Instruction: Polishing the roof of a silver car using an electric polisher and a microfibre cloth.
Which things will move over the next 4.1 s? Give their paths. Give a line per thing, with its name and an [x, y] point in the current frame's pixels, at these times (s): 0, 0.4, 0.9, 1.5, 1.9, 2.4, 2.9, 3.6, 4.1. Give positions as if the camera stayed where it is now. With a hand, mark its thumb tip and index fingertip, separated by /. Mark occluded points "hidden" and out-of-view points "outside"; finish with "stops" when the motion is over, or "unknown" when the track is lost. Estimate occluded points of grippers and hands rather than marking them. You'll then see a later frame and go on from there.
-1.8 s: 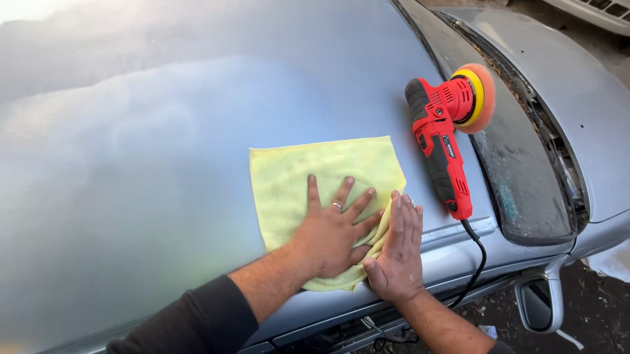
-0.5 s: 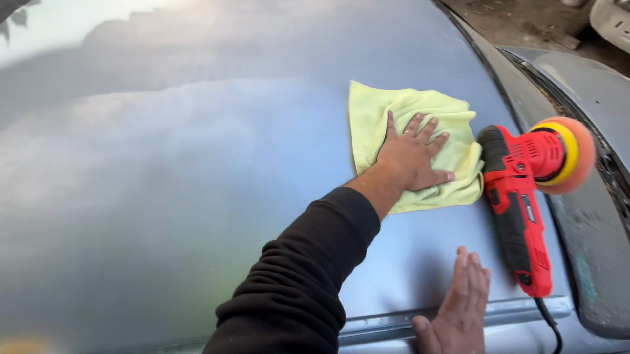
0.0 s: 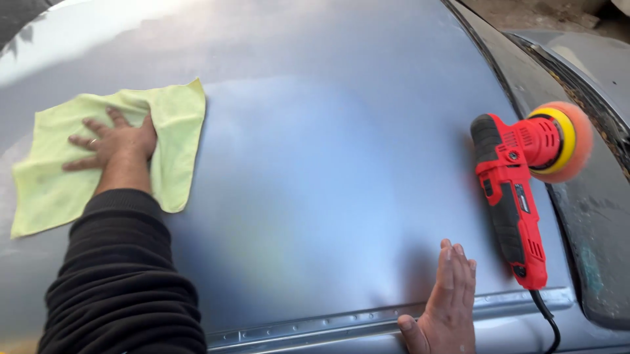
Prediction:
yellow microfibre cloth: [110, 155] [321, 142] [172, 112] [251, 171] outside [139, 207] [30, 190] [31, 168] [316, 148]
left hand: [171, 104]/[131, 94] [327, 151]/[317, 111] [226, 111]/[198, 91] [191, 125]/[220, 124] [33, 152]/[48, 140] [174, 206]/[186, 175] [93, 145]/[67, 134] [62, 138]/[45, 128] [346, 149]/[349, 126]
right hand: [402, 319]/[451, 255] [411, 312]/[456, 252] [382, 305]/[432, 244] [393, 296]/[442, 245] [388, 292]/[435, 242] [390, 309]/[413, 294] [462, 282]/[473, 260] [422, 305]/[463, 258] [427, 300]/[468, 251]

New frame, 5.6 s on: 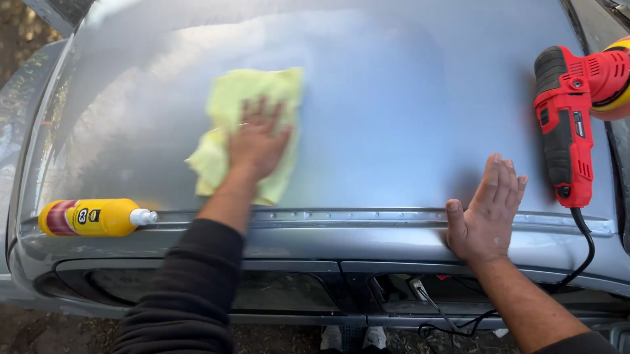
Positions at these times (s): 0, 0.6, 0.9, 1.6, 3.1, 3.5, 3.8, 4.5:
yellow microfibre cloth: [250, 135] [379, 157] [197, 157] [197, 185] [201, 66] [410, 88] [161, 98] [178, 126]
left hand: [290, 129]/[282, 101] [416, 179]/[422, 143] [233, 132]/[213, 114] [240, 172]/[220, 145] [233, 45]/[214, 33] [438, 106]/[449, 75] [200, 68]/[178, 56] [217, 97]/[194, 80]
right hand: [446, 199]/[495, 157] [446, 198]/[493, 150] [459, 198]/[506, 150] [470, 214]/[516, 161] [445, 214]/[484, 172] [456, 200]/[497, 160] [449, 202]/[496, 157] [443, 201]/[496, 154]

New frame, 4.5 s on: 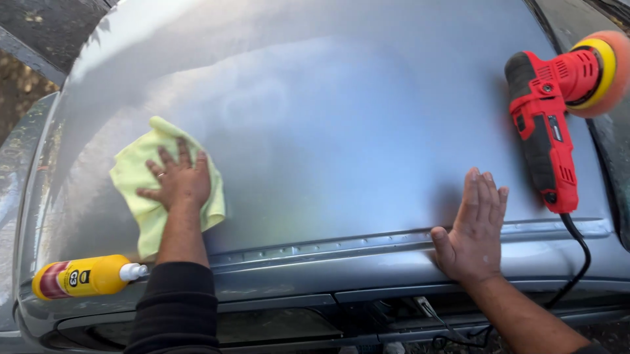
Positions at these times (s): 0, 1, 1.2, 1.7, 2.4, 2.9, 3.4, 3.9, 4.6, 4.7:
yellow microfibre cloth: [167, 184] [398, 208] [265, 214] [317, 219] [376, 88] [182, 134] [303, 72] [159, 143] [208, 186] [171, 205]
left hand: [203, 151]/[180, 137] [444, 235]/[443, 199] [317, 220]/[294, 181] [373, 215]/[343, 181] [428, 96]/[415, 64] [217, 115]/[196, 102] [347, 66]/[329, 44] [199, 123]/[171, 112] [247, 173]/[228, 149] [206, 182]/[183, 167]
right hand: [434, 233]/[478, 179] [445, 238]/[478, 185] [443, 232]/[478, 183] [449, 236]/[493, 181] [455, 241]/[497, 189] [445, 237]/[482, 186] [438, 229]/[479, 179] [445, 229]/[489, 181] [435, 236]/[480, 187] [433, 236]/[479, 186]

